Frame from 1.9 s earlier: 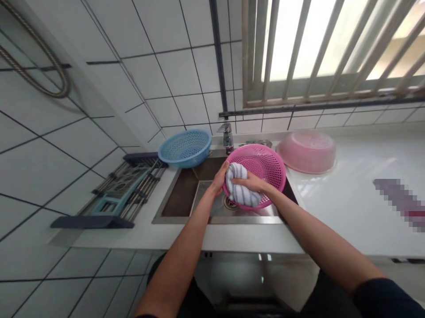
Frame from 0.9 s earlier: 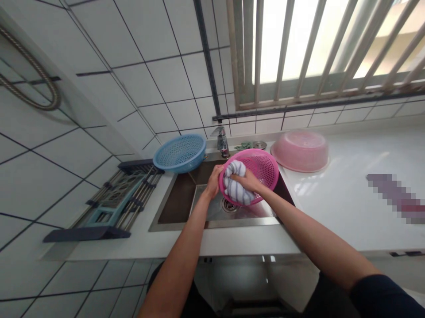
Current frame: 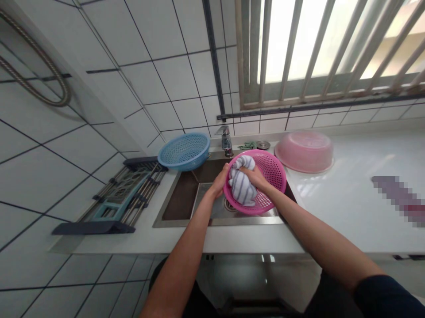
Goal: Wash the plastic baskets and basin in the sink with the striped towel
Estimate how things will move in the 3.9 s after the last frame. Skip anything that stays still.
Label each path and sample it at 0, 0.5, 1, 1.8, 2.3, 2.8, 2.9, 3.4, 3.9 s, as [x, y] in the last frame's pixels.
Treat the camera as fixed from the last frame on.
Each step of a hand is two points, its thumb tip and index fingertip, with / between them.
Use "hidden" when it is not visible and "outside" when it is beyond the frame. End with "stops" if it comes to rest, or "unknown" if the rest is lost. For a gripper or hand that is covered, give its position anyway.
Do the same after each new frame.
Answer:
bright pink perforated plastic basket: [255, 182] [251, 180] [252, 179] [252, 178] [254, 179] [245, 173] [246, 172] [229, 184] [235, 181]
white and grey striped towel: [242, 181] [240, 187] [238, 186] [240, 185] [241, 183] [251, 183] [255, 178] [248, 178] [255, 182]
left hand: [228, 163]/[236, 167] [231, 167]/[234, 163] [230, 166]/[234, 163] [231, 166]/[234, 163] [231, 166]/[235, 162] [226, 163]/[226, 160] [225, 163]/[226, 160] [229, 177]/[227, 162] [228, 171]/[219, 160]
right hand: [239, 169]/[238, 165] [232, 179]/[231, 173] [232, 178]/[231, 171] [231, 178]/[230, 171] [234, 172]/[234, 166] [246, 171]/[247, 170] [252, 166]/[253, 166] [242, 169]/[240, 164] [246, 170]/[252, 169]

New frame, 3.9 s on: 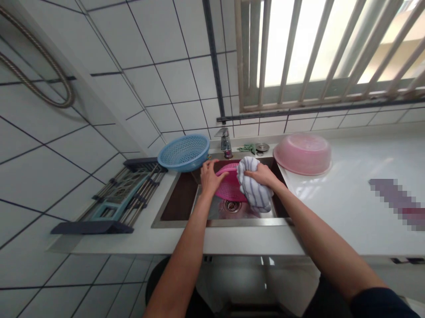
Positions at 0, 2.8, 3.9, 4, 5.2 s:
bright pink perforated plastic basket: [234, 183] [223, 196] hidden hidden [223, 196]
white and grey striped towel: [254, 184] [238, 178] [234, 180] [230, 180] [230, 182]
left hand: [227, 172]/[218, 162] [220, 174]/[226, 179] unknown
right hand: [245, 172]/[251, 171] [241, 180]/[237, 175] [237, 182]/[233, 178] [234, 186]/[230, 183] [233, 185]/[229, 181]

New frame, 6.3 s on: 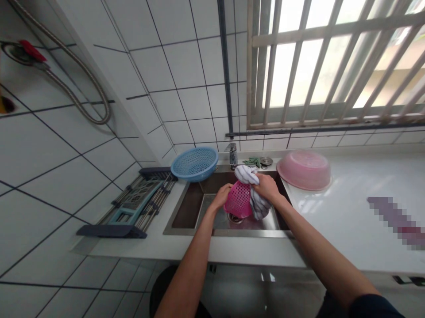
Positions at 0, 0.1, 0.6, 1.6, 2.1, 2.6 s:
bright pink perforated plastic basket: [239, 199] [236, 201] [236, 200] [230, 208] [238, 198] [236, 201]
white and grey striped towel: [253, 188] [247, 188] [252, 187] [242, 193] [261, 187] [248, 190]
right hand: [254, 183]/[252, 181] [248, 187]/[246, 185] [254, 186]/[252, 184] [246, 197]/[242, 194] [259, 182]/[259, 180] [252, 188]/[247, 183]

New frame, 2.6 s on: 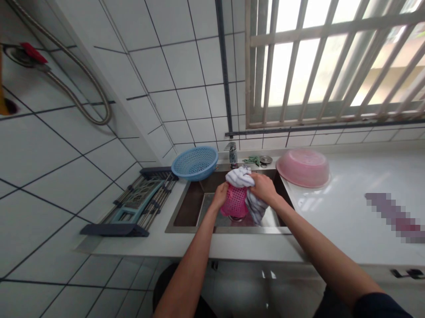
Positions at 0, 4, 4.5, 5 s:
bright pink perforated plastic basket: [236, 199] [248, 188] [273, 177] [300, 164]
white and grey striped towel: [248, 188] [288, 223] [297, 204] [306, 185]
right hand: [252, 185]/[246, 181] [289, 200]/[283, 204] unknown

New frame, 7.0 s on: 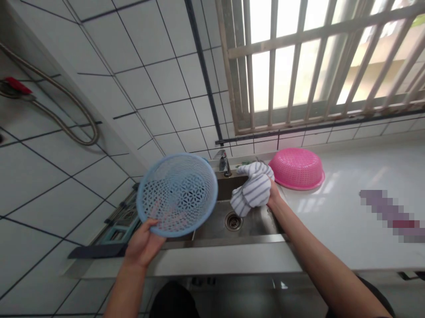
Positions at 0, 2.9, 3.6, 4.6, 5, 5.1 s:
white and grey striped towel: hidden hidden [239, 204] [243, 200] [248, 197] [249, 196]
light blue perforated plastic basket: [177, 194] [244, 195] [247, 197] [250, 198] [245, 193] [240, 193]
left hand: [162, 219]/[163, 199] [226, 187]/[229, 183] [233, 191]/[231, 183] [233, 190]/[234, 182] [228, 187]/[228, 180] [225, 186]/[225, 181]

